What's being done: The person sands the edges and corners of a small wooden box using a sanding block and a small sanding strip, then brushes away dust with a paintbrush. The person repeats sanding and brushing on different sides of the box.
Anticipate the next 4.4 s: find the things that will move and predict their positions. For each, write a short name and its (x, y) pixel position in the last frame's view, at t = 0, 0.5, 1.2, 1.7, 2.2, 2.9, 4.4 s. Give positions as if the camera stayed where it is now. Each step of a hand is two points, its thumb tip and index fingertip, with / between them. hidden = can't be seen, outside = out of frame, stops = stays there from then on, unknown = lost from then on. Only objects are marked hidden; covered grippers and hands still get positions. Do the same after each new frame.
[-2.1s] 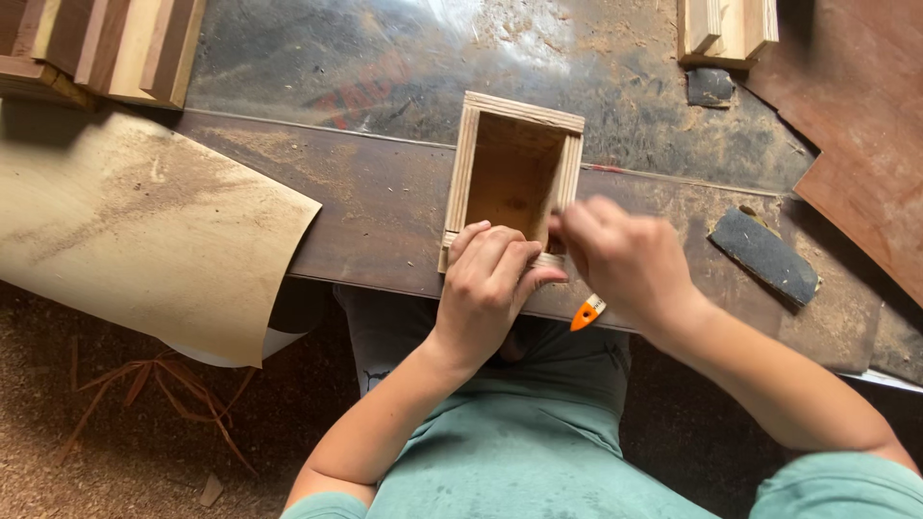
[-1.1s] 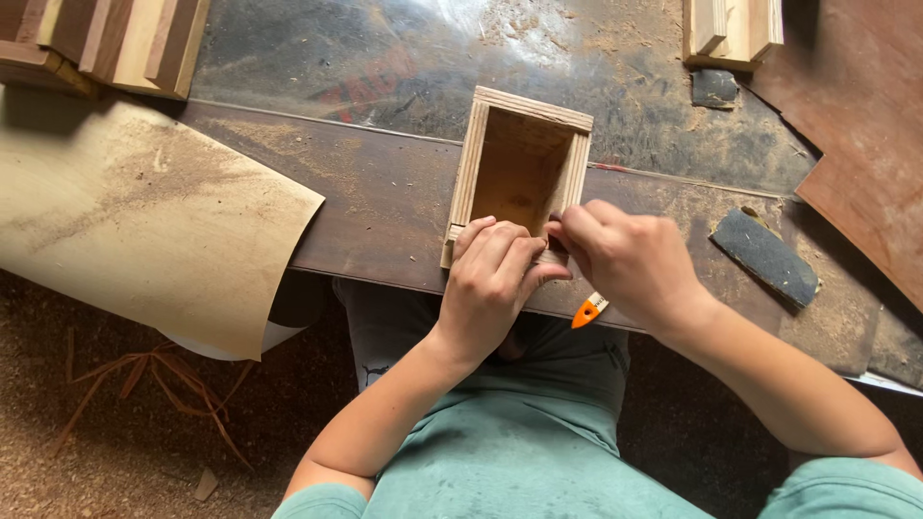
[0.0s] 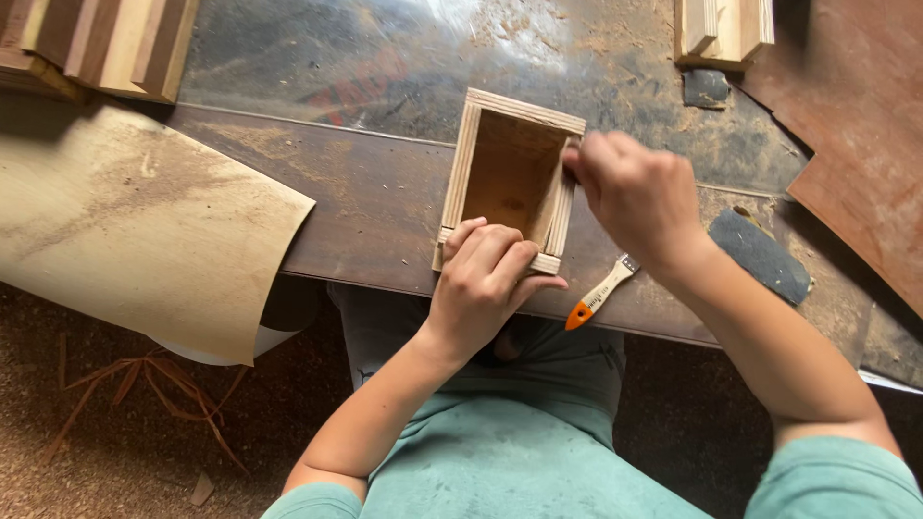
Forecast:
small plywood box: (511, 180) (510, 186) (506, 184) (507, 185) (504, 186) (506, 189) (557, 177)
orange-tipped paintbrush: (607, 285) (607, 285) (607, 285) (682, 283) (836, 315) (764, 330) hidden
folded maroon sandpaper strip: (571, 148) (560, 178) (628, 178) (625, 198) stops
left hand: (563, 282)/(533, 251) (561, 288)/(527, 257) (552, 285)/(524, 256) (547, 283)/(523, 256) (554, 293)/(522, 259) (553, 295)/(523, 262) (562, 271)/(527, 196)
right hand: (567, 158)/(599, 171) (552, 190)/(582, 188) (627, 179)/(648, 160) (604, 306)/(582, 280) (748, 299)/(757, 272) (647, 235)/(652, 231) (671, 308)/(679, 300)

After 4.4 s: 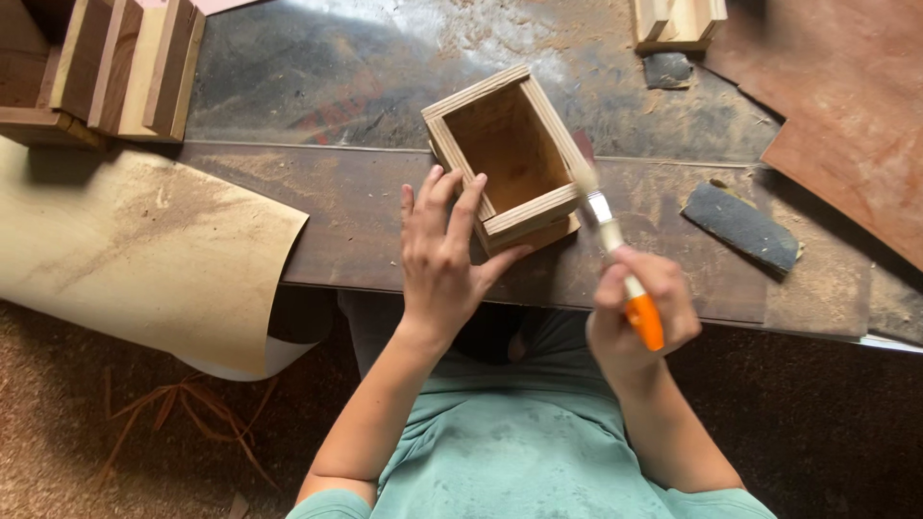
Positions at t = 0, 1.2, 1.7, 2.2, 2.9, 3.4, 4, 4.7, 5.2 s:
small plywood box: (505, 156) (505, 162) (505, 159) (503, 154) (507, 159) (485, 170) (427, 179) (475, 184) (492, 169)
orange-tipped paintbrush: (616, 248) (641, 256) (493, 313) (499, 309) (559, 278) (651, 257) (580, 173) (671, 254) (571, 270)
left hand: (525, 246)/(478, 175) (505, 245)/(473, 188) (475, 265)/(448, 189) (465, 261)/(483, 199) (503, 260)/(484, 203) (464, 231)/(465, 218) (467, 248)/(354, 179) (460, 265)/(419, 138) (479, 258)/(456, 155)
right hand: (620, 261)/(625, 252) (644, 270)/(652, 271) (521, 318)/(528, 313) (518, 320)/(526, 315) (561, 300)/(580, 297) (678, 265)/(673, 253) (586, 187)/(588, 180) (686, 265)/(687, 266) (576, 288)/(583, 290)

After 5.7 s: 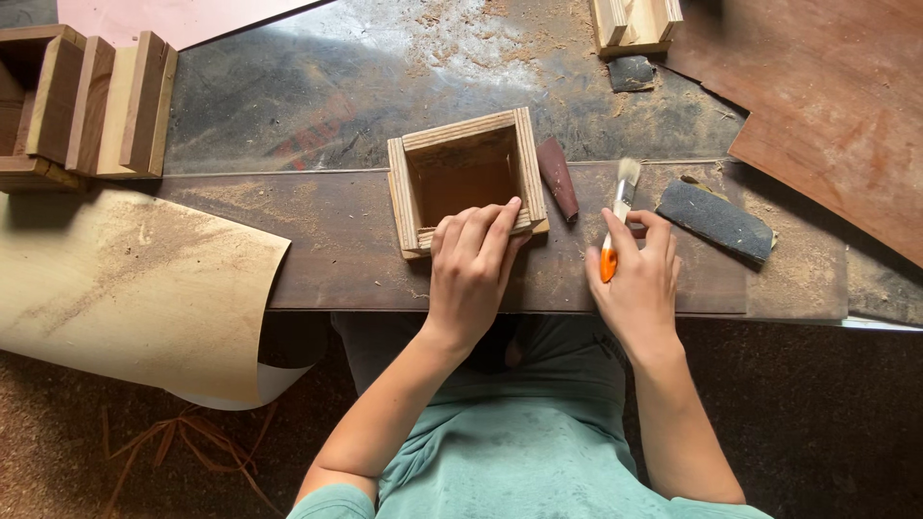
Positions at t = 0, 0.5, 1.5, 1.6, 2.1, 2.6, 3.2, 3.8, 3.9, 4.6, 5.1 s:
orange-tipped paintbrush: (619, 216) (604, 192) stops
folded maroon sandpaper strip: (558, 179) (548, 165) (528, 261) (528, 263) (552, 261) (535, 266) (519, 181) (515, 150) (510, 172) (531, 218) (532, 226)
left hand: (520, 236)/(513, 197) (424, 249)/(408, 235) (535, 265)/(529, 237) (537, 263)/(537, 243) (541, 267)/(542, 255) (529, 265)/(529, 252) (507, 230)/(496, 219) (504, 228)/(492, 212) (506, 230)/(492, 212) (508, 236)/(496, 218) (506, 239)/(495, 220)
right hand: (588, 253)/(607, 214) (538, 192)/(564, 165) (546, 286)/(546, 240) (543, 288)/(547, 246) (544, 279)/(541, 267) (531, 280)/(523, 270) (539, 169)/(559, 184) (535, 135)/(559, 149) (532, 164)/(555, 174) (548, 206)/(570, 219) (543, 192)/(552, 214)

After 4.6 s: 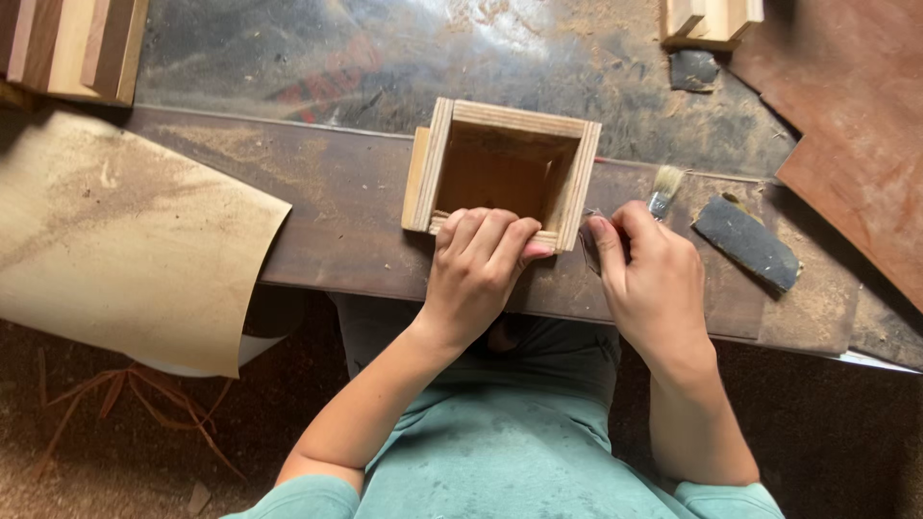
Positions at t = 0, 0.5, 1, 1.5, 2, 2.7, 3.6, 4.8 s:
folded maroon sandpaper strip: (590, 242) (585, 249) (656, 250) (610, 268) (580, 277) (565, 231) (563, 237) (564, 203)
left hand: (547, 247)/(534, 223) (543, 249)/(532, 225) (569, 270)/(548, 226) (570, 285)/(581, 259) (561, 282)/(559, 266) (539, 218)/(515, 229) (542, 224)/(518, 232) (541, 205)/(517, 216)
right hand: (593, 216)/(612, 233) (590, 199)/(593, 223) (650, 190)/(629, 229) (628, 264)/(634, 244) (566, 285)/(582, 273) (568, 219)/(587, 235) (562, 219)/(591, 243) (558, 199)/(589, 217)

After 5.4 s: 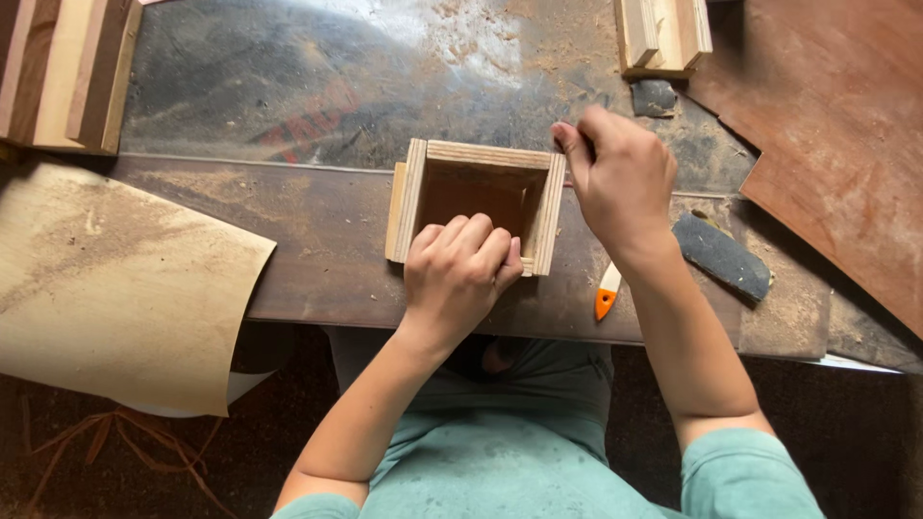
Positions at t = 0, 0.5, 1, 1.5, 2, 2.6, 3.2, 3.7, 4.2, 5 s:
small plywood box: (477, 206) (477, 195) (475, 197) (469, 205) (469, 210) (473, 210) (477, 225) (471, 224) (472, 215) (474, 214)
folded maroon sandpaper strip: (558, 137) (539, 233) (536, 209) (539, 210) (530, 261) (545, 185) (546, 209) (547, 207) (566, 178) (561, 163)
left hand: (516, 240)/(494, 256) (516, 235)/(494, 249) (511, 238)/(492, 251) (511, 237)/(489, 253) (511, 241)/(490, 253) (511, 239)/(488, 253) (522, 229)/(516, 198) (525, 223)/(527, 158) stops
right hand: (560, 133)/(588, 156) (541, 223)/(555, 244) (539, 208)/(563, 232) (538, 207)/(562, 229) (531, 244)/(555, 264) (543, 178)/(566, 198) (547, 194)/(566, 212) (541, 199)/(563, 216) (562, 163)/(578, 188) (562, 152)/(579, 176)

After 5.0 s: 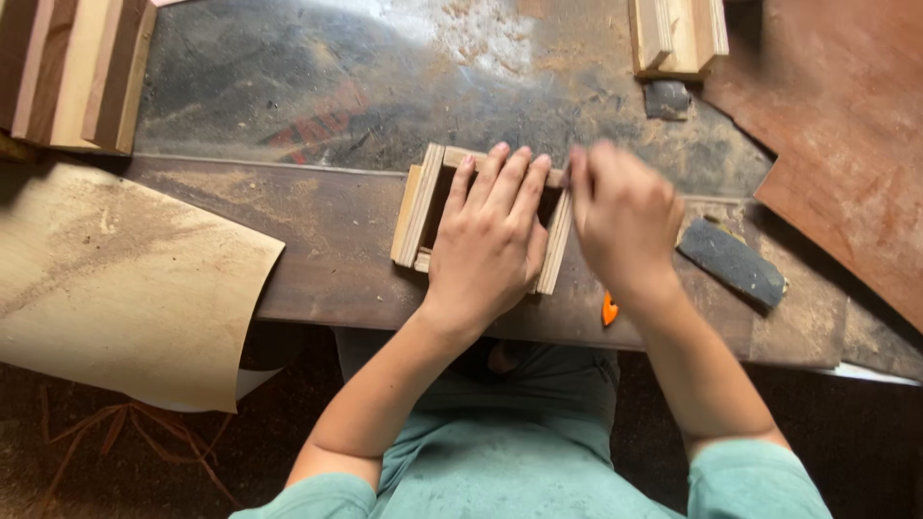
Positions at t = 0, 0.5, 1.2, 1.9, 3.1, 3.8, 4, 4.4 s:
folded maroon sandpaper strip: (573, 166) (597, 222) (563, 215) (562, 218) (542, 281) (595, 229) (562, 292) (560, 234)
right hand: (573, 156)/(590, 179) (595, 199)/(599, 213) (579, 161)/(583, 194) (578, 163)/(582, 196) (551, 226)/(561, 246) (616, 159)/(607, 201) (575, 239)/(574, 275) (573, 180)/(572, 211)

